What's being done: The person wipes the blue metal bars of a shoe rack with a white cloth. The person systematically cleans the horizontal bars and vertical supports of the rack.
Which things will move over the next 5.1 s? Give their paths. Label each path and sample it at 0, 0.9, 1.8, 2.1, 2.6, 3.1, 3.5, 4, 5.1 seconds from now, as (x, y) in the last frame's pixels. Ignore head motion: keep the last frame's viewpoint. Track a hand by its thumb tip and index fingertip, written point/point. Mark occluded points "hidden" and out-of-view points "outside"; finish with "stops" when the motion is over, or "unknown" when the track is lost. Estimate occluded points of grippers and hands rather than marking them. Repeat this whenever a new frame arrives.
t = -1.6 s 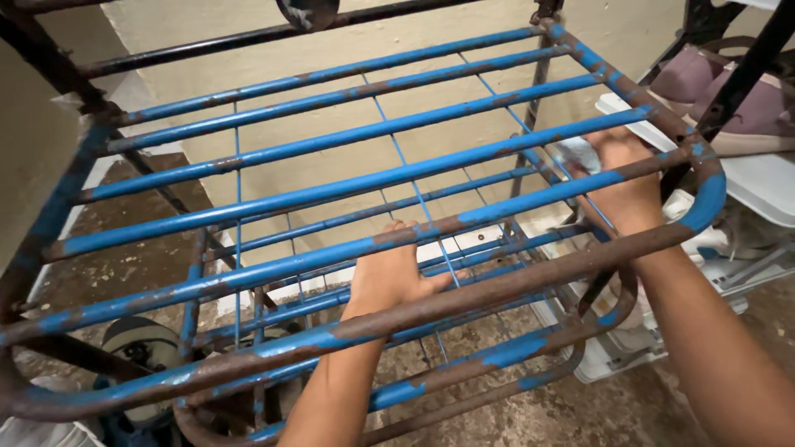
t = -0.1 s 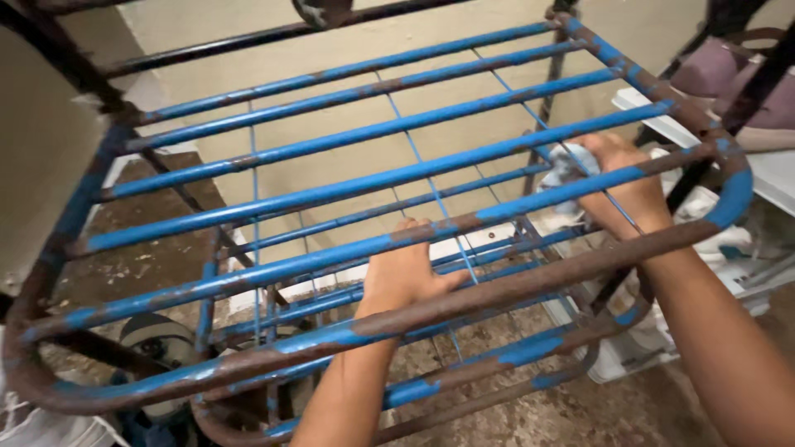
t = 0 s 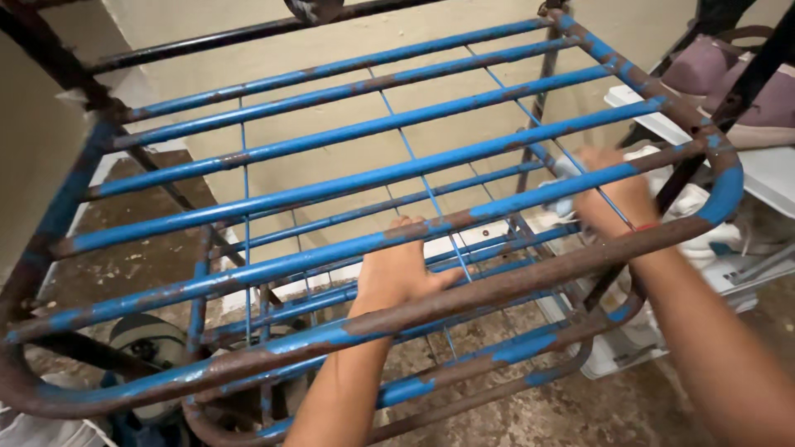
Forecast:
pale blue-white cloth: (568, 181) (445, 216) (483, 204) (460, 256) (460, 258) (509, 243) (424, 226) (390, 237) (470, 215)
left hand: (465, 273)/(445, 227) (407, 293)/(370, 243) (415, 294)/(358, 255) (411, 298)/(370, 257) (406, 294)/(367, 244) (411, 296)/(366, 252) (412, 296)/(364, 257) (411, 293)/(361, 255) (410, 291)/(370, 249)
right hand: (562, 189)/(563, 167) (454, 227)/(439, 233) (488, 232)/(477, 217) (440, 295)/(424, 268) (418, 299)/(420, 270) (505, 247)/(495, 232) (421, 238)/(419, 231) (391, 242)/(391, 236) (453, 223)/(457, 214)

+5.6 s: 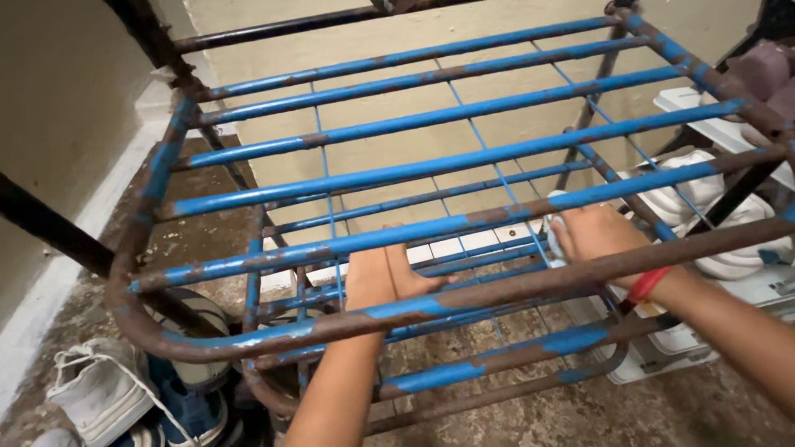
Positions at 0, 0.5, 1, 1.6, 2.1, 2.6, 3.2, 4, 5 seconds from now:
pale blue-white cloth: (558, 231) (508, 246) (435, 253) (621, 187) (495, 216) (539, 197) (558, 202) (613, 194) (400, 233)
left hand: (451, 276)/(408, 236) (446, 275)/(408, 228) (438, 271)/(407, 228) (445, 267)/(412, 238) (445, 274)/(407, 236) (445, 268)/(410, 236) (441, 269)/(413, 232) (407, 272)/(386, 223) (312, 288)/(285, 253)
right hand: (546, 225)/(550, 215) (495, 247)/(498, 235) (432, 260)/(429, 244) (594, 203)/(597, 189) (492, 239)/(487, 219) (539, 204)/(533, 187) (554, 213)/(563, 201) (591, 209)/(590, 192) (399, 245)/(385, 234)

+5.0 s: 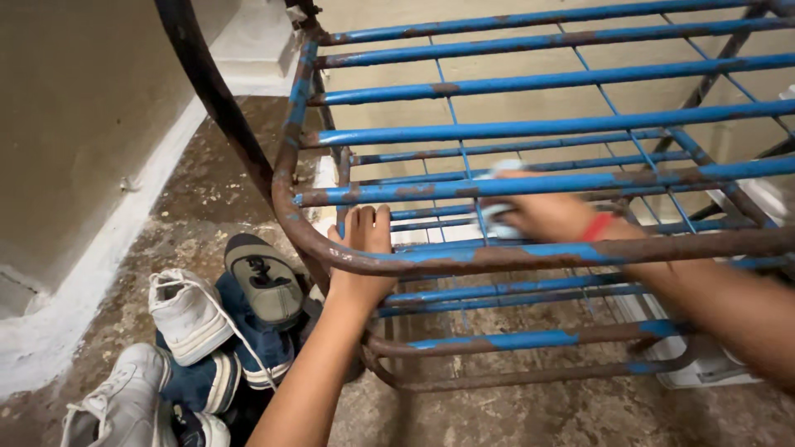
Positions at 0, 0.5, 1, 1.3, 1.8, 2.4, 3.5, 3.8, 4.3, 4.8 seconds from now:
pale blue-white cloth: (501, 205) (545, 200) (487, 208) (503, 212) (534, 205) (493, 209) (440, 242) (532, 233) (443, 231) (515, 223)
left hand: (405, 247)/(384, 210) (402, 248)/(386, 208) (400, 246)/(387, 211) (399, 244)/(386, 212) (399, 244)/(386, 213) (397, 247)/(387, 211) (401, 245)/(386, 216) (409, 247)/(386, 212) (401, 243)/(385, 209) (416, 251)/(371, 199)
right hand: (498, 217)/(484, 204) (533, 209)/(533, 199) (475, 218)/(472, 205) (485, 206)/(492, 199) (516, 199)/(522, 196) (473, 208)/(475, 203) (439, 257)/(430, 242) (520, 259)/(510, 240) (448, 261)/(438, 248) (508, 227)/(492, 209)

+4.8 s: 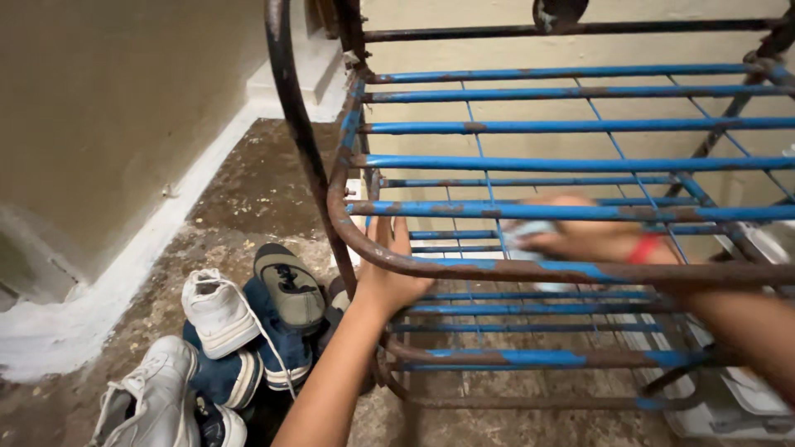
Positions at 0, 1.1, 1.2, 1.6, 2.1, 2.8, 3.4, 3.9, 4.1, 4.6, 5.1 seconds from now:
pale blue-white cloth: (532, 242) hidden hidden (477, 221) (399, 258) (397, 246) (509, 228) (385, 246) (389, 240) (550, 233) (417, 243)
left hand: (437, 263)/(399, 211) (339, 227)/(326, 227) (338, 219)/(345, 230) (343, 223)/(347, 224) (334, 236)/(325, 220) (338, 239)/(330, 210) (338, 241)/(338, 219) (338, 240)/(337, 218) (338, 241)/(338, 219) (343, 242)/(343, 220) (350, 236)/(344, 226)
right hand: (525, 245)/(511, 228) (357, 222)/(353, 221) (352, 222)/(356, 226) (461, 220)/(454, 213) (412, 266)/(394, 260) (373, 243)/(345, 237) (513, 247)/(505, 236) (382, 242)/(370, 228) (389, 243)/(377, 233) (537, 243)/(533, 225) (405, 245)/(395, 235)

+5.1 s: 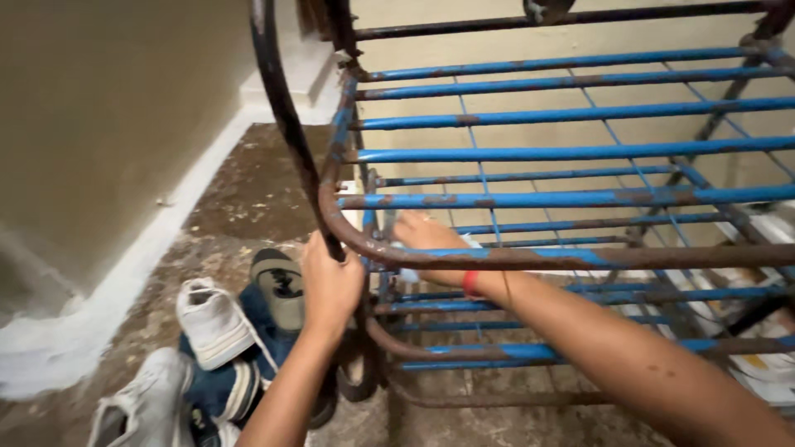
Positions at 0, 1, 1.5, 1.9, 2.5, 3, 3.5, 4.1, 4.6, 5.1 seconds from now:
pale blue-white cloth: (416, 248) (599, 208) (415, 261) (603, 232) (517, 228) (459, 247) (718, 231) (363, 176) (422, 245) (428, 302)
left hand: (350, 243)/(344, 232) (354, 247)/(349, 233) (361, 239)/(338, 221) (366, 246)/(346, 226) (353, 241)/(340, 223) (355, 238)/(343, 223) (356, 242)/(347, 227) (340, 243)/(336, 211) (352, 233)/(324, 213) (358, 244)/(340, 221)
right hand: (404, 251)/(395, 241) (605, 204)/(603, 211) (394, 254)/(395, 243) (613, 252)/(607, 226) (536, 233)/(522, 217) (460, 239)/(461, 235) (703, 228)/(711, 221) (359, 195)/(363, 176) (359, 271)/(353, 248) (433, 330)/(394, 317)

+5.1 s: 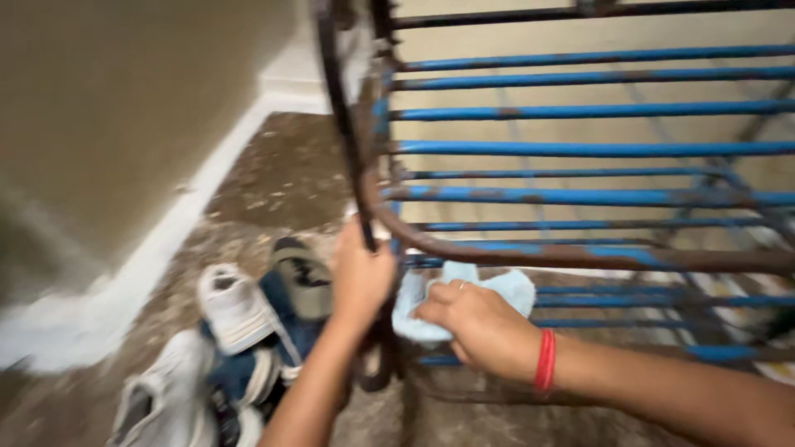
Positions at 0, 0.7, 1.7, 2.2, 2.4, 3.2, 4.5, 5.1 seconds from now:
pale blue-white cloth: (453, 302) (741, 170) (757, 293) (750, 287) (775, 293) (712, 287) (778, 306) outside
left hand: (381, 239)/(363, 215) (371, 249)/(374, 219) (384, 253)/(357, 211) (602, 393)/(573, 290) (570, 349)/(565, 300) (560, 378)/(575, 289) (565, 362)/(556, 293) (563, 363)/(560, 294)
right hand: (459, 330)/(418, 315) (758, 174)/(751, 150) (768, 282)/(765, 253) (752, 288)/(735, 261) outside/(774, 273) (737, 330)/(727, 288) outside outside

